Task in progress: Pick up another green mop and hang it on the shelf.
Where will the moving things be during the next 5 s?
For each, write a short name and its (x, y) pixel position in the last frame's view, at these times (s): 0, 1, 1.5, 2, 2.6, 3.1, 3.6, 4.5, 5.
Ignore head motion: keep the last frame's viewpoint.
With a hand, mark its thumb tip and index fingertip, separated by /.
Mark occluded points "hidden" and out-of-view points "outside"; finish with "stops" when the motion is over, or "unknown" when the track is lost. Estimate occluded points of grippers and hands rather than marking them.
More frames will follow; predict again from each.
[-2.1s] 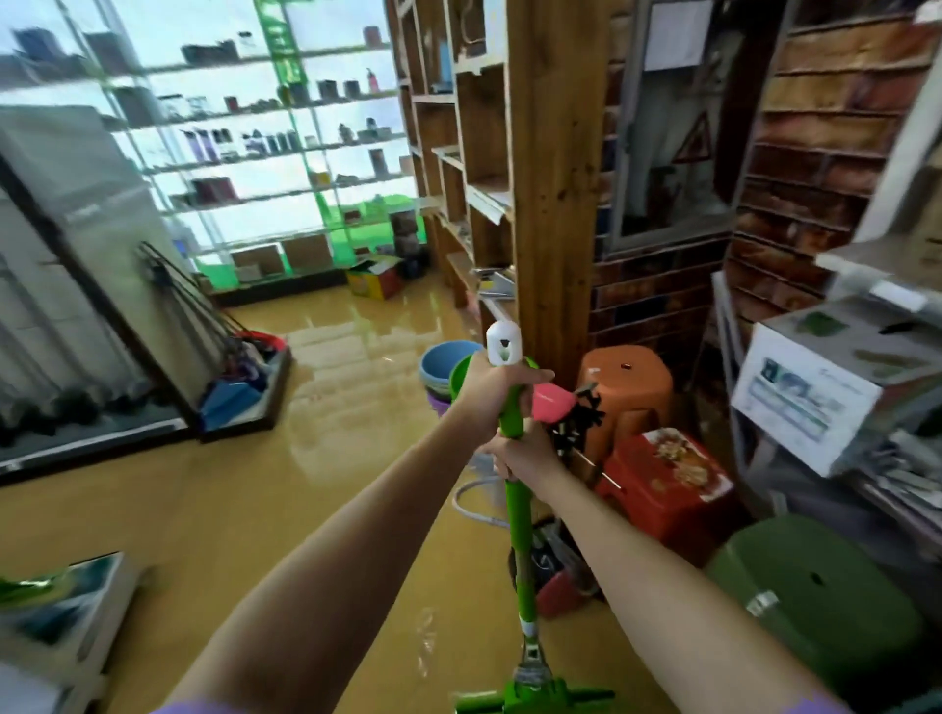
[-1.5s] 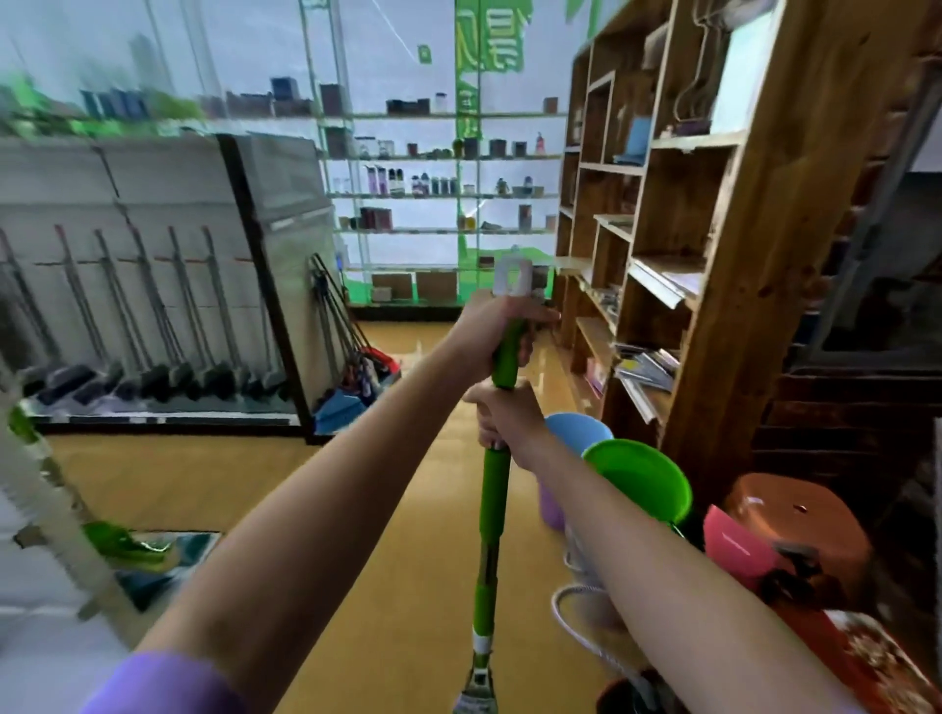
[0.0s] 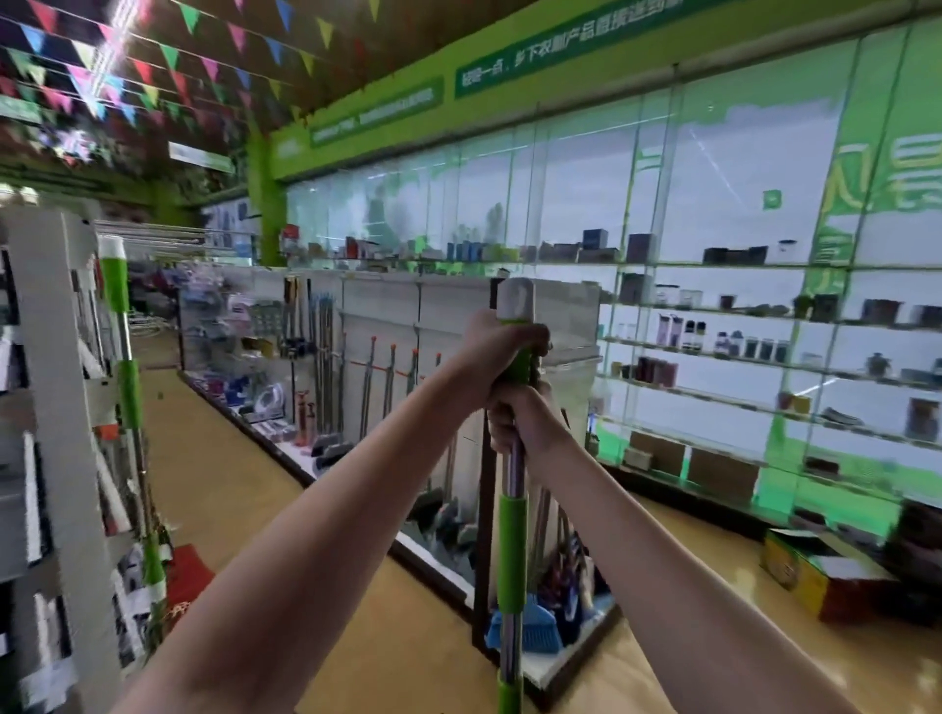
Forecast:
green-handled mop: (511, 556) (388, 414) (362, 394) (316, 378) (265, 365) (251, 364) (268, 361) (278, 350) (277, 347)
left hand: (551, 351)/(543, 353) (403, 321)/(400, 321) (373, 314)/(374, 315) (324, 289)/(319, 303) (264, 273)/(259, 284) (235, 273)/(230, 288) (241, 265)/(231, 273) (249, 247)/(249, 244) (253, 243)/(250, 241)
right hand: (491, 409)/(510, 405) (378, 342)/(384, 339) (352, 334)/(364, 330) (308, 303)/(311, 320) (264, 285)/(254, 305) (242, 279)/(238, 307) (250, 271)/(250, 303) (258, 256)/(260, 287) (259, 251)/(252, 285)

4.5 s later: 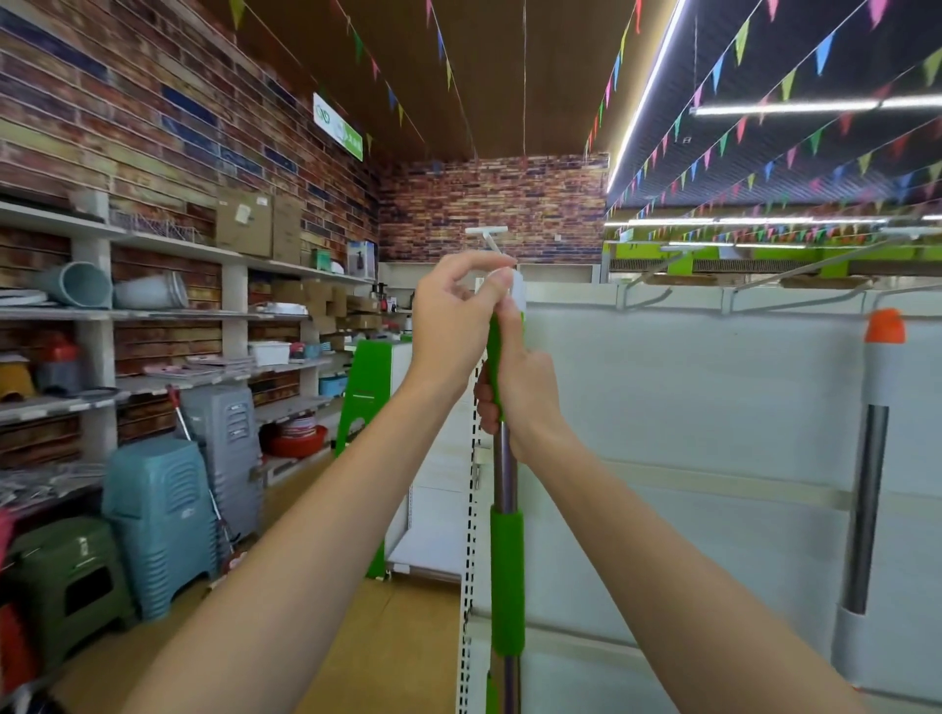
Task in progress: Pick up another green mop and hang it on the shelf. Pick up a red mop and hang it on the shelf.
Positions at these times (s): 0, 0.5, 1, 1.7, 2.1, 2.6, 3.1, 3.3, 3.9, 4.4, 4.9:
green-handled mop: (508, 583) (519, 580) (516, 576) (523, 564) (513, 579) (501, 537) (502, 496) (500, 496) (503, 498) (499, 499) hidden
left hand: (501, 277)/(512, 267) (503, 262)/(508, 258) (517, 325)/(508, 294) (506, 260)/(510, 254) (491, 281)/(489, 279) (516, 301)/(512, 290) (515, 310)/(513, 292) (512, 313)/(513, 295) (503, 344)/(500, 309) (273, 502)/(277, 497) (8, 558)/(12, 558)
right hand: (503, 294)/(481, 373) (510, 281)/(472, 365) (521, 337)/(491, 406) (512, 279)/(486, 360) (496, 296)/(470, 370) (511, 314)/(481, 368) (515, 354)/(516, 355) (509, 363)/(514, 363) (508, 365)/(517, 394) (347, 512)/(346, 521) (80, 548)/(91, 552)

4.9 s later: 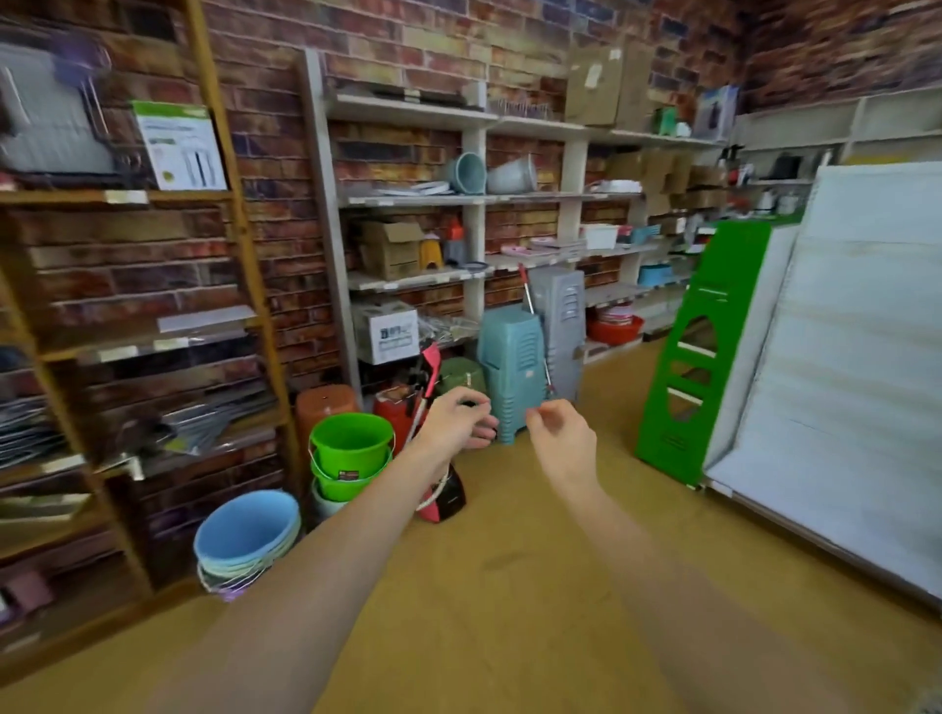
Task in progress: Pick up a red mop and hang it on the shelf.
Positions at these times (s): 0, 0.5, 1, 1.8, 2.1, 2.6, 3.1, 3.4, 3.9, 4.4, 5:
left hand: (485, 406)/(487, 405) (439, 359)/(441, 361) (493, 346)/(493, 348) (531, 304)/(531, 307) (530, 285)/(529, 287) (529, 281)/(530, 282) (549, 280)/(549, 280) (563, 276)/(564, 274) (560, 274)/(561, 273) (547, 275)/(547, 276) (528, 281)/(528, 281)
right hand: (530, 413)/(534, 417) (465, 369)/(479, 372) (515, 349)/(525, 357) (546, 312)/(553, 318) (535, 293)/(543, 298) (542, 287)/(551, 290) (559, 285)/(566, 287) (571, 281)/(578, 282) (567, 279)/(573, 280) (554, 284)/(559, 282) (538, 288)/(542, 288)

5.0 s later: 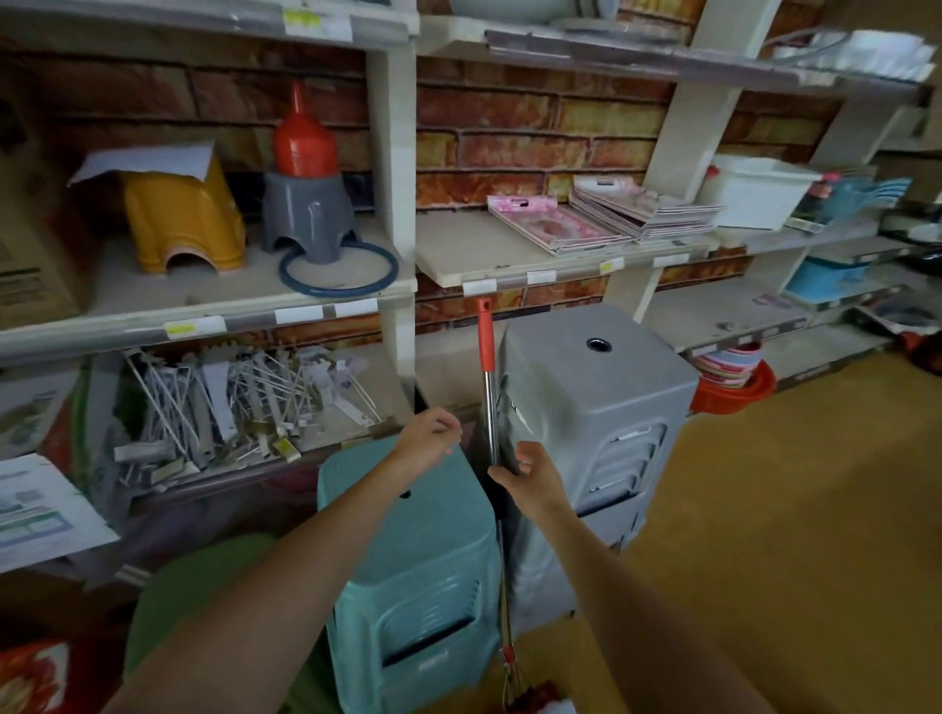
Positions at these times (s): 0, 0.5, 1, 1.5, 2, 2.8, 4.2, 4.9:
red-handled sponge mop: (499, 530) (499, 530) (465, 534) (481, 558) (502, 564) (512, 592) (524, 640) (426, 660)
left hand: (458, 435)/(458, 433) (485, 387)/(477, 382) (500, 352)/(495, 356) (525, 377)/(520, 385) (545, 395)/(542, 403) (579, 427)/(581, 437) (613, 546)/(609, 562) (449, 527)/(442, 563)
right hand: (491, 473)/(513, 458) (485, 423)/(492, 408) (477, 405)/(484, 397) (489, 435)/(495, 432) (519, 452)/(526, 449) (544, 495)/(559, 498) (556, 607)/(560, 617) (431, 655)/(454, 675)

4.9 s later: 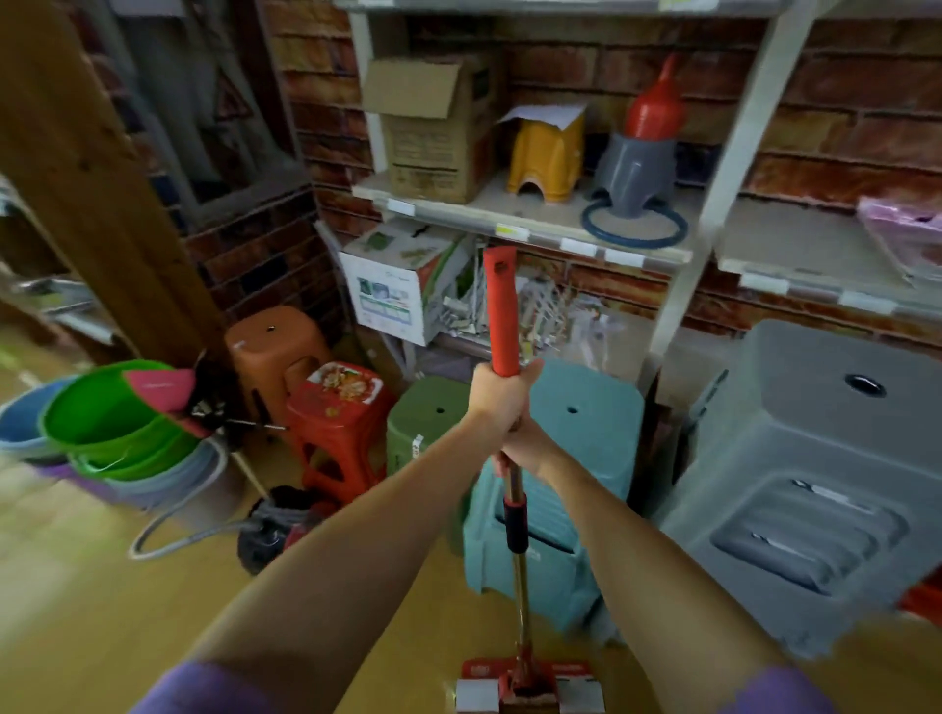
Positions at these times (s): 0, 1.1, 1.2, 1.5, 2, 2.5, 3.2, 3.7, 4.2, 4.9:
red-handled sponge mop: (517, 526) outside outside outside outside outside outside outside outside hidden
left hand: (541, 365)/(523, 380) outside outside outside outside outside outside outside outside unknown
right hand: (492, 438)/(495, 452) outside outside outside outside outside outside outside outside unknown

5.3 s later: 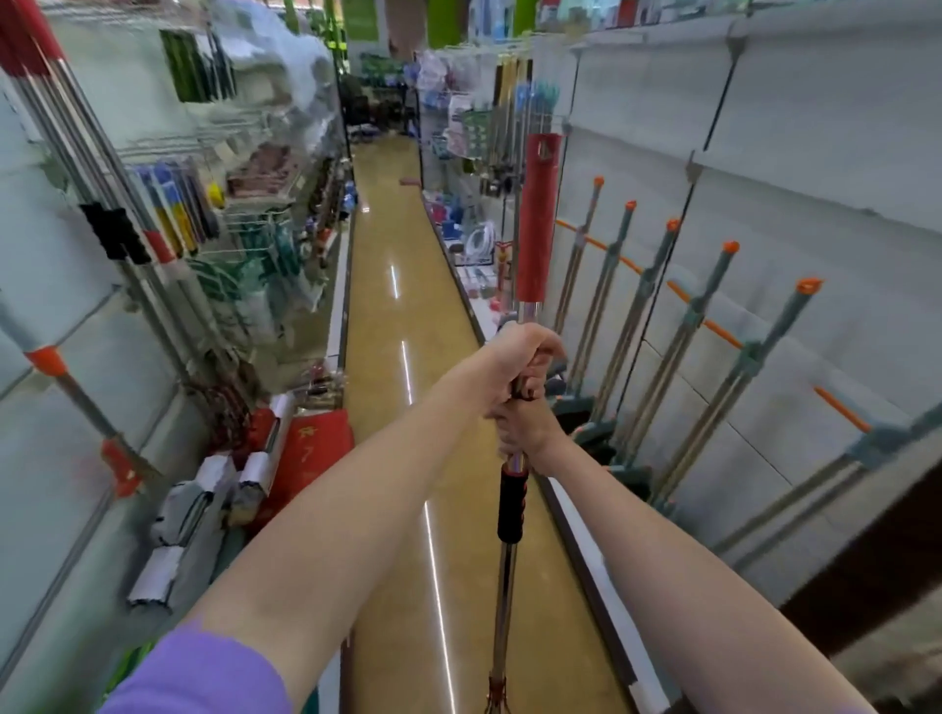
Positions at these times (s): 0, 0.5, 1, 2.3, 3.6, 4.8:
red-handled sponge mop: (512, 505) (486, 399) (480, 316) (373, 252) (287, 190) (258, 195)
left hand: (556, 358)/(528, 350) (513, 281)/(494, 273) (478, 231)/(468, 225) (346, 187)/(337, 185) outside/(184, 21) outside
right hand: (494, 417)/(503, 412) (462, 339)/(475, 330) (443, 281)/(456, 272) (332, 222)/(336, 210) (223, 183)/(230, 181) (189, 180)/(189, 167)

